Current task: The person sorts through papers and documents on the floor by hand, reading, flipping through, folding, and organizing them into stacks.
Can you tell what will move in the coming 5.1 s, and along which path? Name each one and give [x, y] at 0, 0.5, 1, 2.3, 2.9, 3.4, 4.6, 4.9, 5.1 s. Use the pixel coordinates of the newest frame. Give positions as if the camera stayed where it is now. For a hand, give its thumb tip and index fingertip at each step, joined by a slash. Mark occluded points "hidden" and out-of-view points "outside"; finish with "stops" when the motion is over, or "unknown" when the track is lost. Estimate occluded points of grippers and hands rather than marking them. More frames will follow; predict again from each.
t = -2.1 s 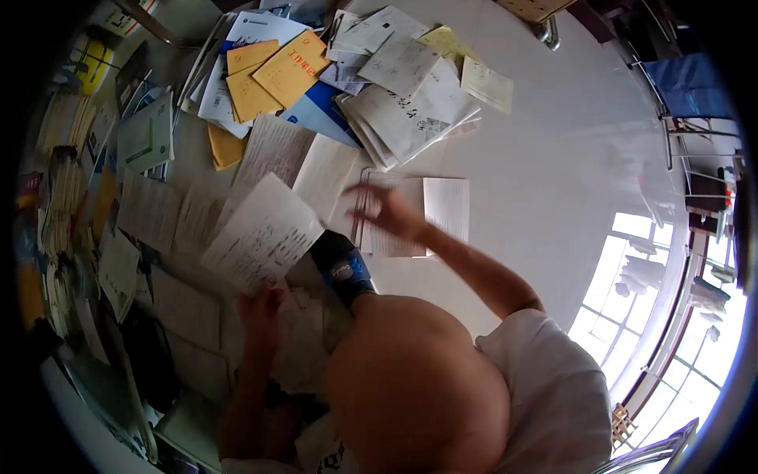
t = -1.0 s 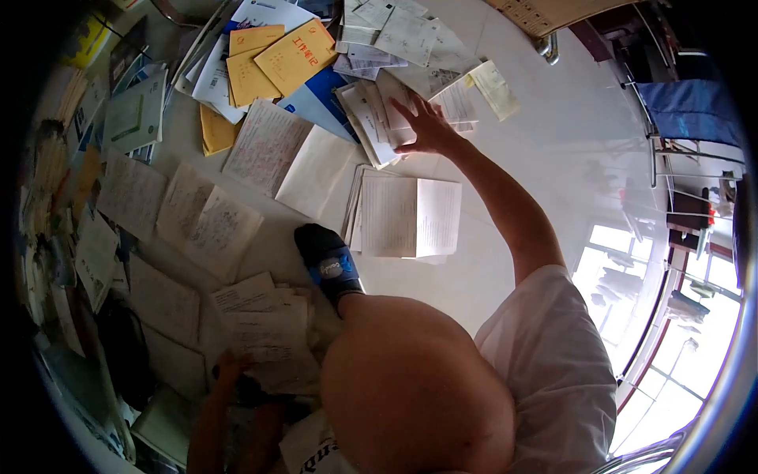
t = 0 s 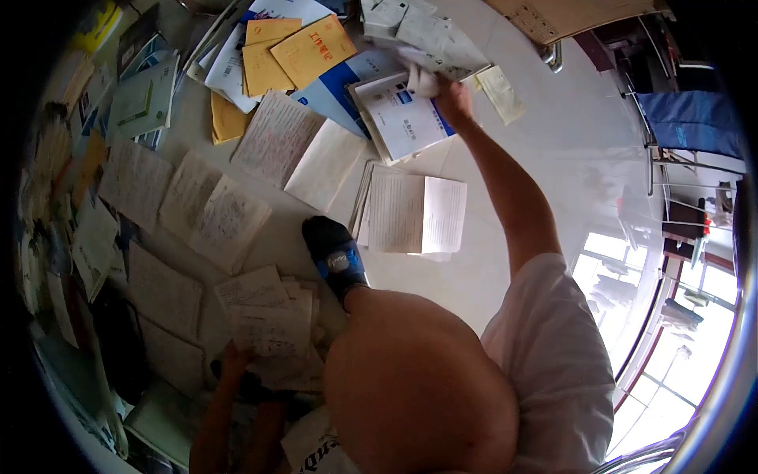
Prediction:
large printed exam sheets: [424, 66] [303, 209] [243, 351] [279, 343] [276, 344] [278, 343] [275, 340] stops
white booklet with blue markings: [403, 115] [403, 115] [403, 115] [396, 81] [391, 74] [406, 53] [399, 46] [399, 53] [376, 55]
folded sheet with bold print: hidden hidden hidden hidden hidden hidden [398, 88] [408, 97] [418, 108]
left hand: [251, 351]/[244, 337] [204, 305]/[201, 289] [231, 339]/[226, 317] [244, 325]/[241, 320] [243, 324]/[238, 310] stops
right hand: [440, 88]/[435, 76] [346, 148]/[353, 112] [290, 326]/[289, 314] [437, 96]/[433, 97] [431, 82]/[431, 85] [450, 46]/[442, 44] [390, 91]/[380, 61] [401, 98]/[386, 73] [411, 106]/[391, 80]

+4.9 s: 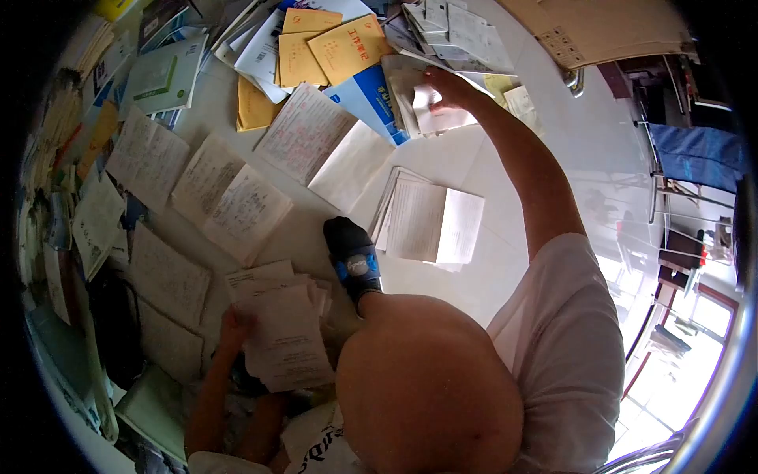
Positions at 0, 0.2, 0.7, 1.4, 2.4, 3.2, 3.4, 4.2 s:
large printed exam sheets: [285, 338] [285, 338] [285, 337] [285, 339] [303, 330] stops
white booklet with blue markings: [441, 65] [418, 64] stops
folded sheet with bold print: [441, 109] [449, 121] [448, 125] [480, 107] [348, 213] [290, 242] [288, 248] [277, 240]
left hand: [255, 317]/[247, 300] [254, 316]/[248, 302] [253, 317]/[247, 301] [250, 320]/[243, 304] [303, 264]/[297, 238] [242, 255]/[260, 243] [240, 252]/[261, 243] [277, 281]/[233, 228]
right hand: [433, 109]/[422, 82] [442, 118]/[426, 90] [445, 124]/[445, 101] [492, 105]/[498, 94] [317, 202]/[308, 191] [345, 186]/[332, 200] [309, 195]/[298, 207] [297, 199]/[280, 214]

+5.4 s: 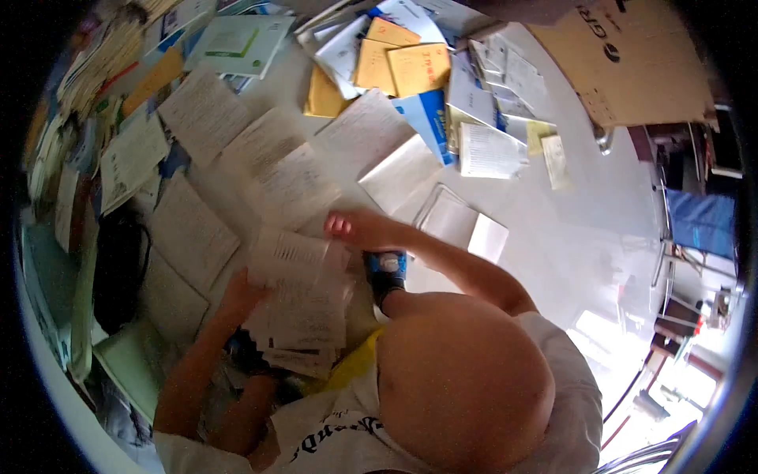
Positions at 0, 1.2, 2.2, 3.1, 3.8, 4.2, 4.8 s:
folded sheet with bold print: [296, 263] [289, 317] [285, 318] [288, 316] [289, 318] [291, 310] hidden
small folded white text page: [489, 152] [522, 155] [489, 130] [530, 161] stops
folded white worksheet: hidden hidden hidden [488, 131] [528, 105] [364, 211] [301, 319]
left hand: [275, 285]/[270, 266] [277, 317]/[274, 301] [276, 321]/[272, 306] [280, 319]/[278, 302] [280, 317]/[277, 301] [275, 322]/[269, 310] [260, 295]/[247, 284]
right hand: [336, 234]/[335, 228] [461, 145]/[485, 121] [495, 119]/[499, 113] [500, 128]/[496, 120] [556, 103]/[560, 102] [403, 178]/[404, 172] [309, 273]/[306, 250]

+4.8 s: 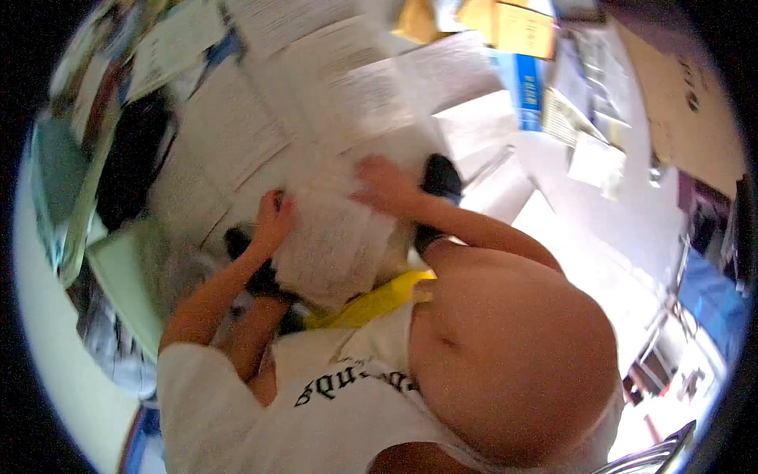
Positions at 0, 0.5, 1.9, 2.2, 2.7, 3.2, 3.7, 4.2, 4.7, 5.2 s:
white booklet with blue markings: [571, 73] [571, 73] [604, 89] [611, 90] [627, 87] stops
folded white worksheet: [332, 243] [338, 241] [338, 238] [336, 239] [330, 238] [335, 238] [339, 236] [366, 242] hidden hidden
folded annotated test paper: hidden hidden hidden [567, 96] [581, 105] [587, 107] [600, 111] [504, 99] [405, 240] [359, 243]
left hand: [291, 208]/[278, 193] [316, 215]/[291, 182] [315, 215]/[293, 186] [311, 215]/[293, 185] [303, 217]/[288, 187] [308, 215]/[290, 186] [309, 213]/[295, 179] [418, 150]/[408, 129] [313, 207]/[308, 190] [301, 231]/[296, 215]
right hand: [358, 195]/[361, 170] [543, 124]/[548, 115] [559, 113]/[571, 100] [549, 106]/[570, 94] [578, 105]/[578, 96] [585, 117]/[579, 99] [632, 130]/[628, 118] [553, 121]/[571, 90] [516, 142]/[528, 137] [555, 130]/[568, 135]

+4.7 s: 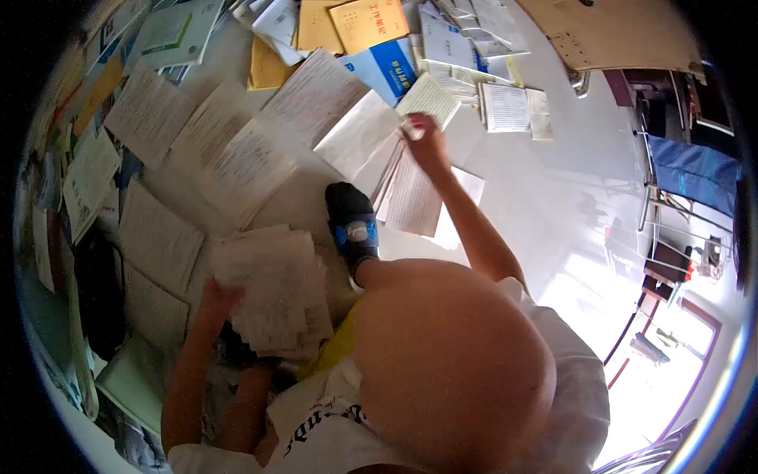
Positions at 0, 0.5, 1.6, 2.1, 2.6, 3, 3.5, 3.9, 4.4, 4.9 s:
white booklet with blue markings: [449, 43] [449, 43] [449, 43] [449, 43] [456, 37] [471, 33] [466, 39] stops
folded annotated test paper: [272, 308] [277, 306] [312, 281] [312, 281] [312, 281] hidden hidden hidden hidden hidden
yellowish folded text page: [428, 103] [429, 102] [448, 65] [509, 41] stops
left hand: [239, 286]/[233, 271] [249, 304]/[242, 291] [259, 273]/[251, 250] [359, 168]/[371, 137] [359, 166]/[366, 134] [358, 165]/[367, 135] [360, 167]/[369, 134] [359, 173]/[366, 138] [323, 159]/[333, 144] [317, 137]/[331, 122]
right hand: [396, 137]/[408, 125] [440, 101]/[458, 98] [467, 64]/[465, 64] [422, 96]/[432, 81] [461, 65]/[463, 63] [485, 62]/[487, 61] [448, 88]/[451, 82] [433, 97]/[438, 89] [437, 69]/[449, 70] [481, 41]/[488, 26]

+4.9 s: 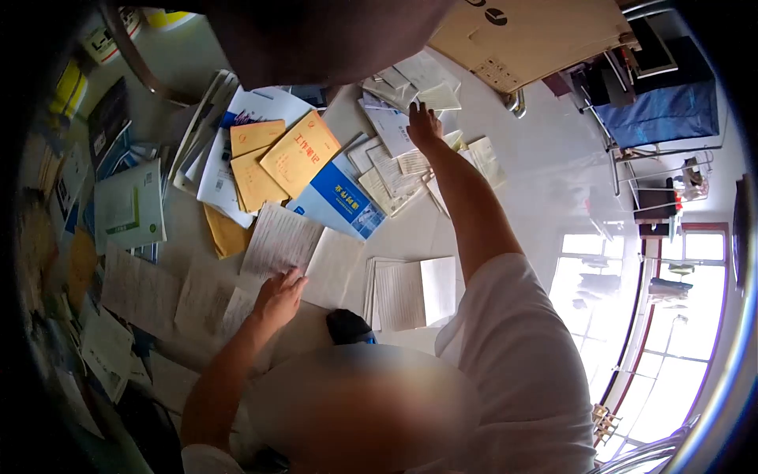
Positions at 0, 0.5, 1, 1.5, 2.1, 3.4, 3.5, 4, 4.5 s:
bunch of folded white papers: [392, 90] [393, 87] [357, 150] [379, 189] [456, 179] [263, 266] [259, 282] [285, 325] [299, 342]
pale lavender note slips: hidden hidden [335, 221] [329, 216] [344, 193] [366, 192] stops
stack of white workbooks: [225, 148] [225, 148] [225, 148] [225, 148] [225, 148] [225, 148] [225, 148] [222, 166] [216, 162]
left hand: [297, 296]/[304, 279] [303, 278]/[310, 262] [329, 266]/[320, 245] [334, 229]/[329, 217] [345, 210]/[344, 204] [257, 261]/[247, 247] [251, 276]/[243, 263] [283, 321]/[279, 305] [294, 343]/[291, 326]
right hand: [410, 128]/[413, 108] [392, 106]/[380, 82] [376, 191]/[366, 176] [405, 190]/[397, 190] [474, 192]/[472, 192] [294, 247]/[293, 238] [258, 219]/[258, 204] [223, 162]/[212, 128] [196, 190]/[178, 152]

